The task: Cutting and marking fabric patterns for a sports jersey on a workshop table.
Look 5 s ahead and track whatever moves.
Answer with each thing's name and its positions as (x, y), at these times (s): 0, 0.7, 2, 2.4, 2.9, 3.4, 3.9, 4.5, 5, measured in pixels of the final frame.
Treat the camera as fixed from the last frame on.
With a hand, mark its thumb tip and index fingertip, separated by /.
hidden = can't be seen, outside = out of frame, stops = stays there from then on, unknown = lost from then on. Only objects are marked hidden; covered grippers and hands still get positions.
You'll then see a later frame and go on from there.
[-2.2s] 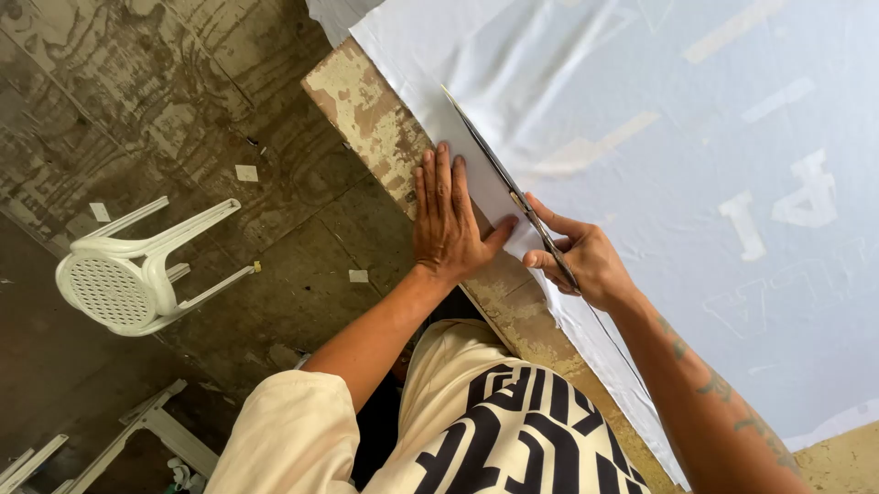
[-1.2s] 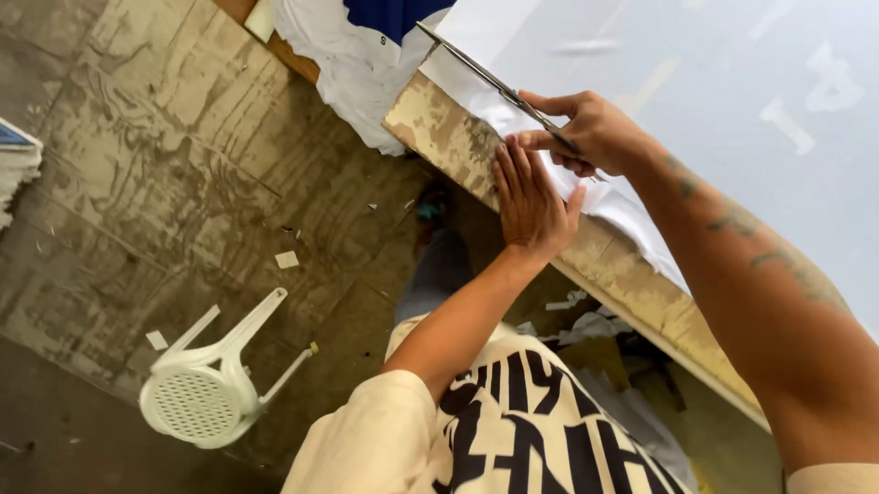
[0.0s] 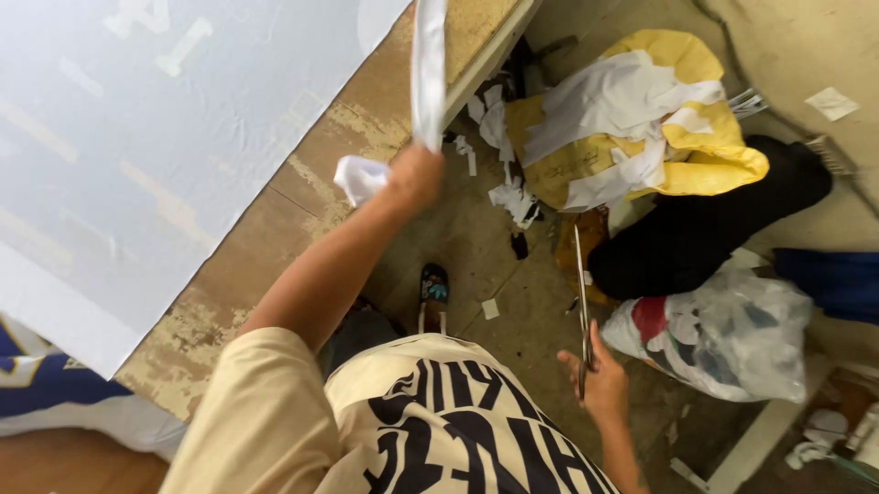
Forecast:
large metal scissors: (584, 316) (473, 325) (227, 366) (207, 373) (153, 343) (107, 314) (32, 271) outside outside
left hand: (431, 177)/(418, 178) (302, 262)/(309, 241) (130, 339)/(65, 317) (133, 342)/(45, 319) (128, 346)/(15, 322) (91, 300)/outside (99, 301)/outside outside outside
right hand: (577, 361)/(596, 321) (489, 374)/(488, 322) (236, 378)/(237, 355) (205, 421)/(220, 360) (149, 390)/(173, 331) (103, 326)/(116, 304) (13, 310)/(61, 261) outside/(15, 235) outside

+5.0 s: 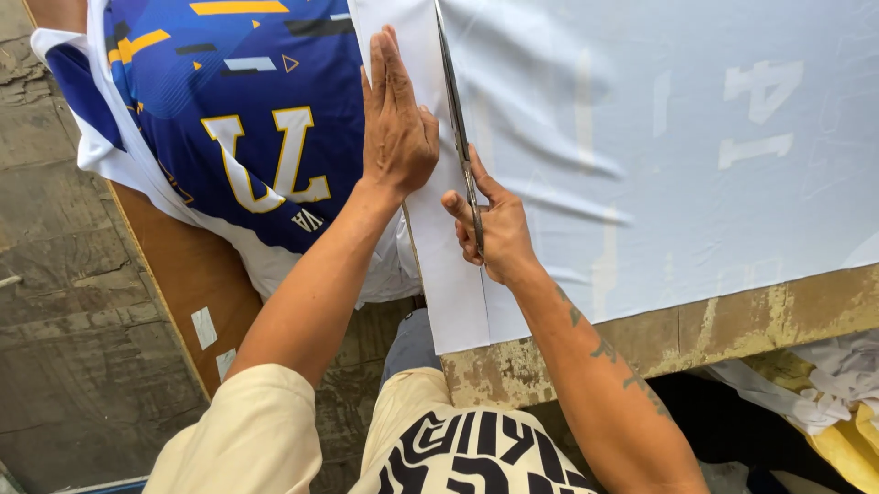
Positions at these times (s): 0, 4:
large metal scissors: (460, 144) outside
white printed jersey fabric panel: (646, 158) (620, 197)
left hand: (418, 118)/(385, 42) (467, 265)/(463, 253)
right hand: (440, 193)/(469, 147) outside

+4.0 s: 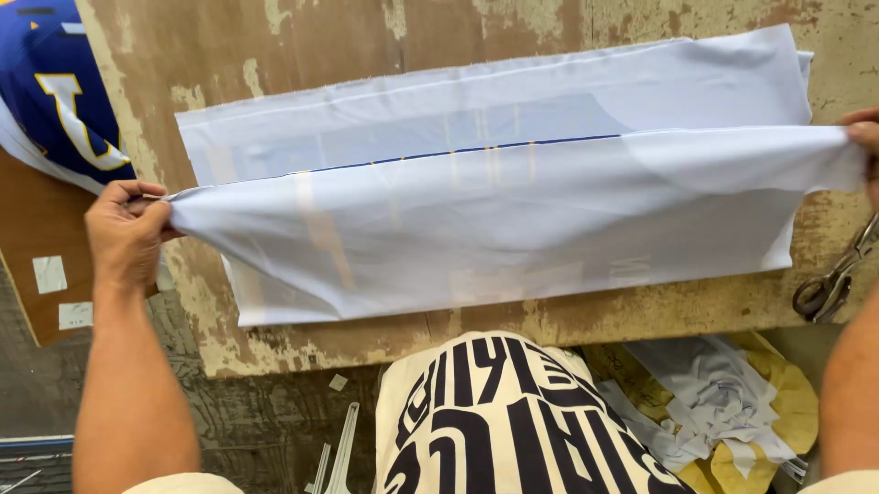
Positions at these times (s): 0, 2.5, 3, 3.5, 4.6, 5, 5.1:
white printed jersey fabric panel: (494, 199) (482, 178) (472, 179) (504, 150) (681, 186) (740, 160) (759, 165)
left hand: (167, 206)/(161, 193) (212, 161)/(202, 159) (213, 158)/(200, 156) (214, 188)/(169, 160) (736, 97)/(747, 92) (753, 130)/(774, 126) (749, 131)/(788, 143)

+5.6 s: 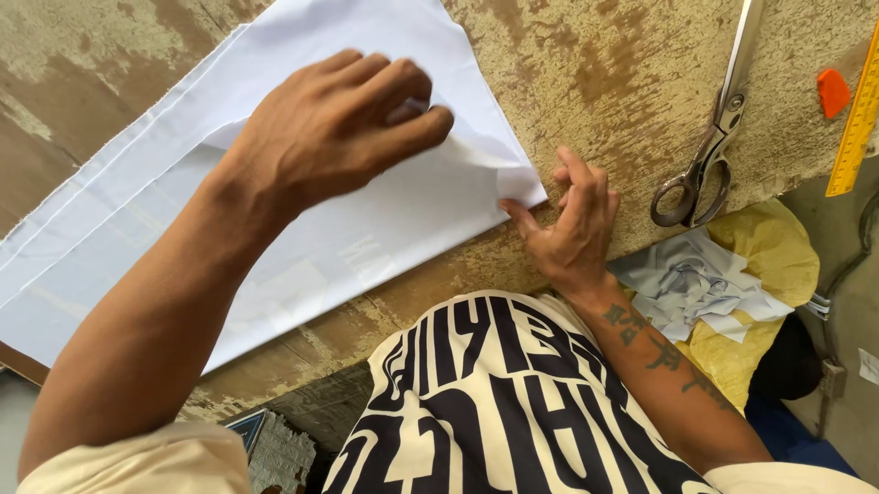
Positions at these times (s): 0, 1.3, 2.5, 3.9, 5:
white printed jersey fabric panel: (316, 226) (315, 211) (268, 210) (275, 204) (275, 204)
yellow ruler: (857, 123) (857, 123) (857, 123) outside (469, 214)
orange tailor's chalk: (832, 92) (832, 92) (832, 92) (832, 92) (859, 76)
left hand: (425, 113)/(441, 114) outside (183, 233)/(128, 213) (559, 236)/(515, 178) (506, 214)/(458, 155)
right hand: (502, 206)/(564, 151) (512, 199)/(555, 204) (393, 172)/(366, 79) (844, 158)/(870, 154) outside/(865, 72)

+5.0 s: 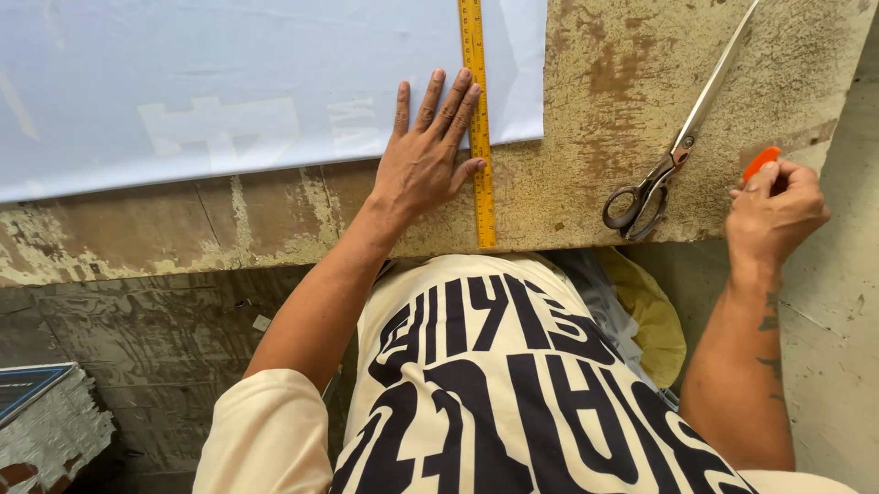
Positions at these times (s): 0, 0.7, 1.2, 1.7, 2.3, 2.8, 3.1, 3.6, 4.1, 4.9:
yellow ruler: (478, 117) (473, 124) (477, 117) (469, 89) (477, 82) (479, 82) (477, 83) (475, 83) (476, 88) (485, 124)
orange tailor's chalk: (760, 165) (488, 58) (546, 230) (620, 32) (613, 24) (617, 25) (619, 27) (496, 71) (615, 57) hidden
left hand: (490, 164)/(477, 90) (486, 167)/(474, 87) (481, 203)/(505, 166) (534, 96)/(536, 66) (518, 144)/(505, 92) (523, 147)/(508, 92) (523, 147)/(509, 91) (522, 142)/(507, 92) (525, 149)/(509, 98) (504, 139)/(481, 114)
right hand: (774, 160)/(761, 169) (489, 52)/(497, 57) (545, 232)/(550, 231) (623, 29)/(629, 33) (623, 28)/(627, 30) (622, 32)/(627, 33) (622, 35)/(632, 35) (505, 79)/(506, 69) (620, 65)/(624, 63) (565, 161)/(575, 171)

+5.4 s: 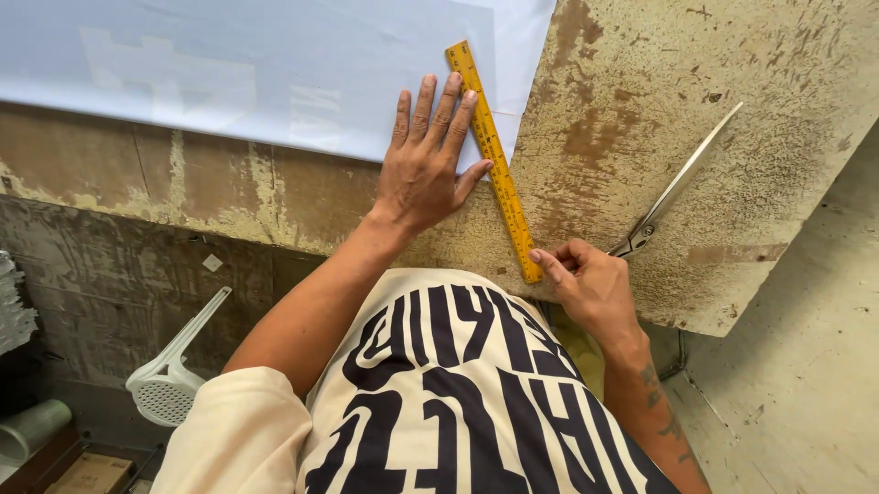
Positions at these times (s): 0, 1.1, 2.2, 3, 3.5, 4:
yellow ruler: (494, 162) (491, 156) (489, 159) (491, 158) (485, 167) (458, 165)
orange tailor's chalk: hidden (528, 83) (469, 28) (454, 31) (580, 215) hidden
left hand: (494, 160)/(470, 90) (498, 159)/(468, 81) (496, 158)/(468, 81) (496, 156)/(467, 80) (491, 165)/(471, 82) (461, 161)/(466, 88)
right hand: (534, 254)/(547, 267) (528, 95)/(540, 85) (476, 42)/(481, 51) (465, 24)/(477, 29) (581, 199)/(576, 187) (445, 248)/(468, 241)

